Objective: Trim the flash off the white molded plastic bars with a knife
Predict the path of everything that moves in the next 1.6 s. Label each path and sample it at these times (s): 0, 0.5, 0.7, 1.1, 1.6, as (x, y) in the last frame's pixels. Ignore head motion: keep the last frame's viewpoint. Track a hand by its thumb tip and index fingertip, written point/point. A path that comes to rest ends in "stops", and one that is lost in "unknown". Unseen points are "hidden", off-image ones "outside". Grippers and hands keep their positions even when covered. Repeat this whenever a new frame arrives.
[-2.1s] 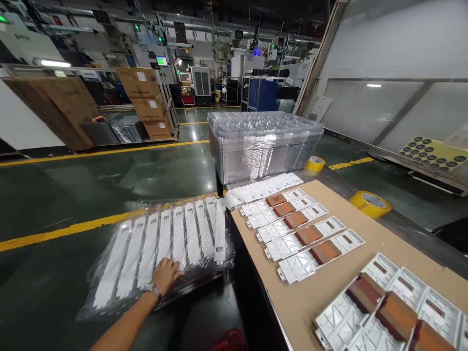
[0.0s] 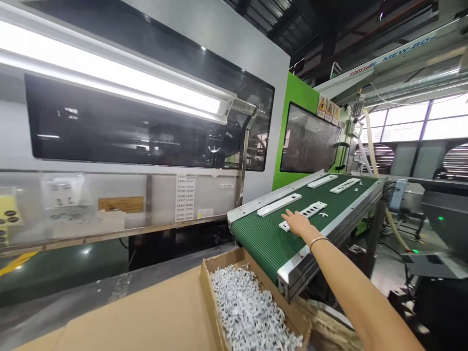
white slotted plastic bar: (306, 214) (240, 234) (212, 297) outside outside
right hand: (285, 226)/(284, 219) (235, 283)/(225, 280) unknown

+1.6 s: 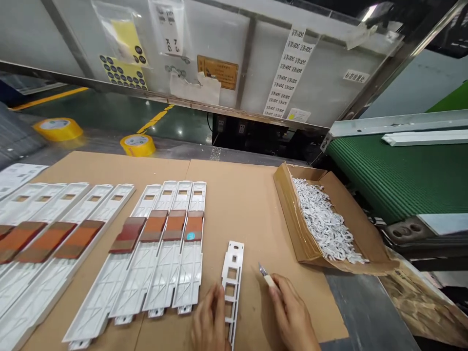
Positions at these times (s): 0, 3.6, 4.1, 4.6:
white slotted plastic bar: (231, 292) hidden hidden (231, 280)
small trimming knife: (268, 279) (245, 267) (247, 256) (247, 254)
right hand: (274, 288)/(269, 277) (252, 271)/(251, 267) (252, 253)/(251, 252) (242, 259)/(243, 254)

